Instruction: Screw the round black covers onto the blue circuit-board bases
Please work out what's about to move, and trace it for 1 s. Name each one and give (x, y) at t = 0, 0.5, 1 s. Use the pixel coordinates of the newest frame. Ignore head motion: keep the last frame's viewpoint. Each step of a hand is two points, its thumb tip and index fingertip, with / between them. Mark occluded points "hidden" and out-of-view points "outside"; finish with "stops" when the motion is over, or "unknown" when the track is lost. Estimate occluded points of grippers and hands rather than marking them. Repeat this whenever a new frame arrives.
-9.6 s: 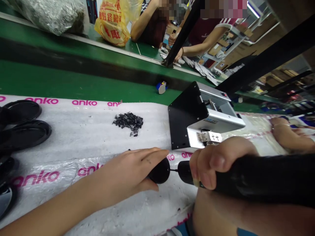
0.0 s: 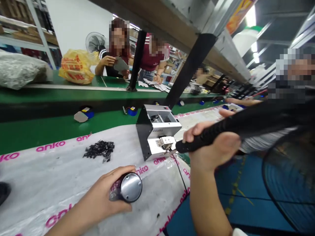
black electric screwdriver: (241, 125) (215, 119) (149, 154)
left hand: (127, 206)/(136, 170) (129, 210)/(135, 172) (131, 214)/(136, 176)
right hand: (233, 132)/(223, 116) (224, 132)/(192, 114) (165, 175)/(143, 136)

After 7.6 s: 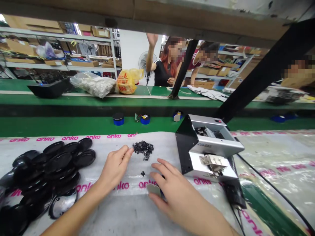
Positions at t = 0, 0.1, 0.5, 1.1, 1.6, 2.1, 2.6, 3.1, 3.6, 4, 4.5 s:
blue circuit-board base: (156, 192) (156, 190) (168, 184) (161, 186) (161, 187) (162, 186) (163, 186) (163, 186) (163, 186) (161, 184) (160, 189)
small black plastic piece: hidden hidden hidden (144, 171) (145, 174) (144, 174) (145, 178) (146, 176) (146, 174) hidden hidden
left hand: (133, 150)/(127, 162) (134, 150)/(126, 163) (145, 160)/(147, 161) (145, 174)/(143, 171) (144, 175)/(145, 170) (146, 182)/(144, 172) (145, 184)/(146, 181) (146, 181)/(147, 175) (148, 175)/(145, 170) (154, 170)/(149, 164) (168, 212)/(166, 172)
right hand: (152, 189)/(149, 180) (152, 185)/(151, 187) (163, 165)/(165, 172) (156, 169)/(152, 173) (155, 170)/(150, 174) (155, 172)/(151, 176) (154, 175)/(152, 180) (156, 175)/(153, 179) (156, 174)/(153, 179) (160, 182)/(150, 162) (166, 195)/(162, 176)

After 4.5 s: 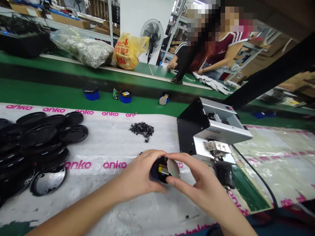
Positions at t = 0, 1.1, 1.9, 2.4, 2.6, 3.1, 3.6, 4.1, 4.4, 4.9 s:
round black cover: hidden hidden hidden hidden hidden hidden hidden (54, 194) (174, 204) (199, 182)
left hand: (168, 192)/(168, 155) (159, 163)/(166, 152) (165, 166)/(164, 156) stops
right hand: (169, 177)/(166, 158) (166, 175)/(165, 167) (172, 175)/(161, 168) (172, 175)/(161, 168) (170, 175)/(164, 163) (168, 174)/(165, 162) (133, 186)/(127, 178) (80, 196)/(77, 204) (195, 225)/(194, 217) (199, 173)/(198, 163)

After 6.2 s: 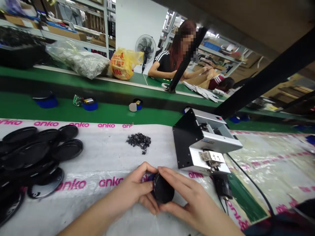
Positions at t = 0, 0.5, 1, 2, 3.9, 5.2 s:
black electric screwdriver: (222, 186) (222, 186) (222, 186) (229, 193) (250, 160) outside
blue circuit-board base: (155, 185) (156, 186) (156, 185) hidden (164, 185) (163, 187)
left hand: (160, 178)/(157, 176) (156, 184)/(159, 176) (152, 185)/(159, 175) unknown
right hand: (165, 205)/(161, 171) (163, 205)/(155, 170) (164, 206)/(155, 172) (238, 182)/(228, 172) (261, 172)/(197, 150) unknown

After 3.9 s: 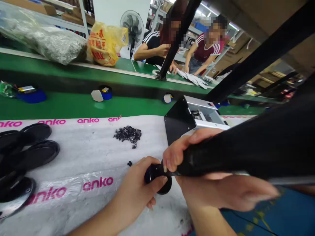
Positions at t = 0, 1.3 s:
black electric screwdriver: (246, 147) outside
left hand: (166, 175)/(162, 170) (158, 190)/(165, 165)

